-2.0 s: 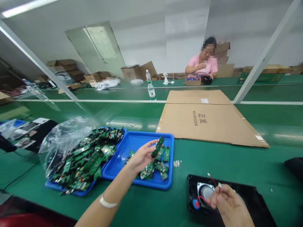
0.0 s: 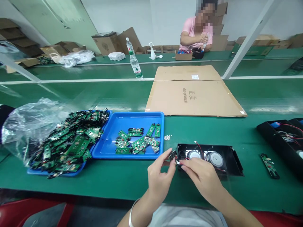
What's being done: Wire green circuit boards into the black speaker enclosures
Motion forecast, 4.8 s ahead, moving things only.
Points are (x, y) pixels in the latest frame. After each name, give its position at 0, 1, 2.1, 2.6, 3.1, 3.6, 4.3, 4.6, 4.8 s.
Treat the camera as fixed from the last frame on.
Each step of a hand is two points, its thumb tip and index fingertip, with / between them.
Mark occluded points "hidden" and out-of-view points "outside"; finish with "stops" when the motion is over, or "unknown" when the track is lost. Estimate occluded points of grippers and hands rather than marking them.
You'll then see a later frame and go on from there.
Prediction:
black speaker enclosure: (209, 160) (209, 160) (204, 159) (201, 160) stops
green circuit board: (172, 157) (184, 162) (220, 158) (207, 149) (201, 150) (197, 151) (196, 155) (195, 156) (192, 156)
left hand: (172, 160)/(172, 149) (176, 169)/(181, 159) (199, 168)/(202, 164) (184, 158)/(181, 158) (184, 156)/(181, 156) (185, 157)/(182, 157) (186, 159)/(187, 159) (187, 160)/(188, 161) (188, 160)/(189, 161)
right hand: (186, 166)/(180, 165) (186, 165)/(182, 169) (217, 173)/(224, 172) (209, 171)/(206, 174) (198, 164)/(196, 165) (201, 159)/(196, 162) (195, 162)/(193, 170) (197, 161)/(194, 170) (197, 161)/(195, 169)

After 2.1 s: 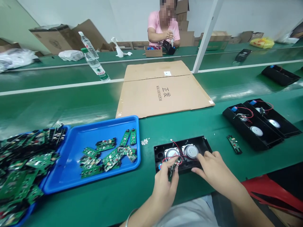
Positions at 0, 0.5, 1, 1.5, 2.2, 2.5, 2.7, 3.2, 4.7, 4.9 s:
black speaker enclosure: (183, 156) (176, 160) stops
green circuit board: (174, 166) (158, 160) (158, 162) (159, 162) (161, 164) (162, 164) (163, 163) (163, 164) (157, 159) (159, 158)
left hand: (175, 169)/(177, 164) (159, 164)/(157, 163) (159, 161)/(157, 161) (160, 162)/(158, 163) (162, 164)/(163, 163) (163, 165)/(165, 165) (163, 165)/(165, 165) (164, 166)/(168, 163) (159, 160)/(157, 158) (161, 157)/(159, 155)
right hand: (194, 166)/(200, 164) (184, 169)/(181, 174) (174, 165)/(173, 166) (175, 160)/(172, 164) (171, 164)/(170, 172) (172, 162)/(172, 171) (172, 163)/(172, 170) (170, 162)/(168, 159) (173, 154)/(172, 157) (174, 166)/(171, 171)

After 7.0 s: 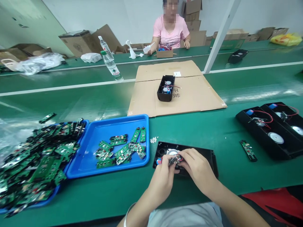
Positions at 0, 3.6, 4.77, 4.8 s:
black speaker enclosure: (186, 160) (220, 111) (234, 109) (234, 108)
green circuit board: (174, 160) (196, 105) (204, 103) (205, 102)
green circuit board: (248, 150) (248, 150) (249, 142) (248, 142)
left hand: (174, 163)/(177, 160) (198, 109)/(201, 107) (208, 106)/(210, 104) (208, 106)/(211, 104)

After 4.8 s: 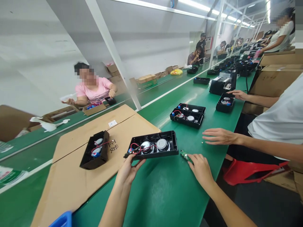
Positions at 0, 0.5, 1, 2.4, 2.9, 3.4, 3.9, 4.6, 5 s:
black speaker enclosure: (152, 145) (176, 133) (182, 128) (184, 133) stops
green circuit board: (129, 154) (158, 132) (167, 126) hidden hidden hidden hidden hidden hidden
black speaker enclosure: (226, 103) (226, 103) (226, 103) (167, 165) (151, 189) outside outside outside outside
green circuit board: (187, 157) (199, 156) (199, 155) hidden (202, 162) stops
left hand: (136, 154)/(135, 152) (161, 132)/(160, 132) (168, 124)/(168, 125) (159, 157)/(156, 156) (148, 164)/(150, 164) unknown
right hand: (190, 160)/(188, 156) (201, 160)/(199, 155) (201, 160)/(204, 153) unknown

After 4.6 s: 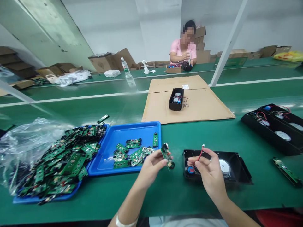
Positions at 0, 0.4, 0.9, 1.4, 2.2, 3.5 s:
green circuit board: (167, 156) (177, 163) (177, 170) (178, 175) (205, 163) (191, 160)
left hand: (167, 159)/(168, 151) (177, 169)/(179, 157) (179, 175)/(185, 169) (182, 182)/(186, 178) (205, 171)/(202, 159) (193, 165)/(195, 157)
right hand: (197, 161)/(201, 151) (196, 165)/(191, 162) (189, 169)/(183, 169) (187, 178)/(180, 174) (218, 167)/(209, 169) (202, 165)/(198, 167)

